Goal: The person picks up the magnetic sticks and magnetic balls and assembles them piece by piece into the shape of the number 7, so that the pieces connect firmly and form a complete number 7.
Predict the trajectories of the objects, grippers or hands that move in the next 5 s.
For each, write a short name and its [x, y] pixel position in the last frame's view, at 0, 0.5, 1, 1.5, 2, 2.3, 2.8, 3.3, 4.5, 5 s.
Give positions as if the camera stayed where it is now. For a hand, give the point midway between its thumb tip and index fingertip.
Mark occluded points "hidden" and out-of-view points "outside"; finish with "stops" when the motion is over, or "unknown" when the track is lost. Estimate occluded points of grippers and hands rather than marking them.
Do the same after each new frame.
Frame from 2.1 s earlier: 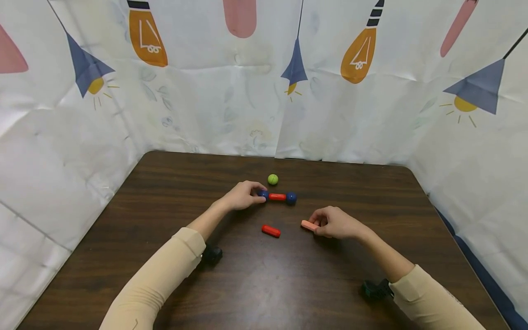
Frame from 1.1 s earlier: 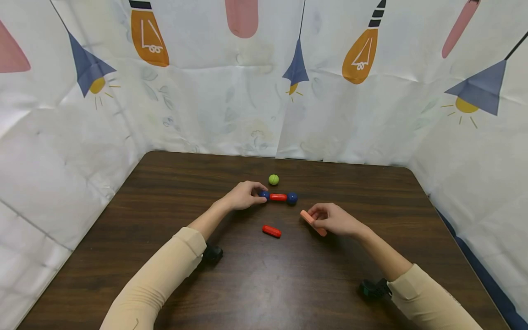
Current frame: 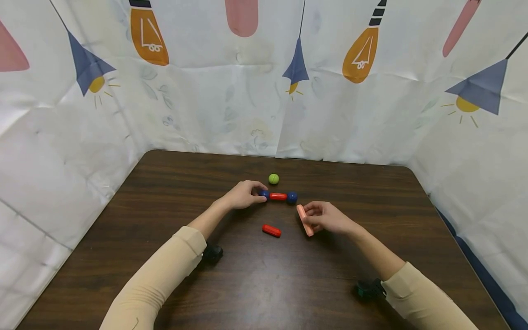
long peach magnetic stick: [305, 220] [301, 219] [297, 219] [295, 217] [294, 216] [293, 216] [290, 216] stops
left hand: [258, 196] [258, 196] [258, 196] [258, 196] [258, 195] [259, 196] [259, 195] [259, 195] [250, 198] [260, 220]
right hand: [295, 217] [292, 215] [289, 215] [287, 213] [286, 211] stops

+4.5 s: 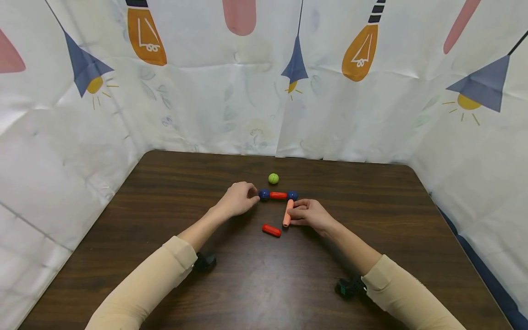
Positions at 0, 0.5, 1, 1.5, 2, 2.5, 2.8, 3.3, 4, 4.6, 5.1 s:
left hand: [250, 198] [260, 220] [265, 229] [266, 232] [266, 233] [266, 233] [266, 232] [267, 230] [269, 232] [270, 234] [271, 237]

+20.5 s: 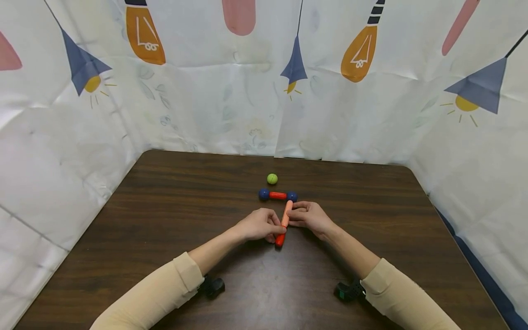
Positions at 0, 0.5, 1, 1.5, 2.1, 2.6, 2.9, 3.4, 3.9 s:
left hand: [275, 231] [275, 230] [274, 224] [270, 212] [265, 195] [264, 186] [264, 183] stops

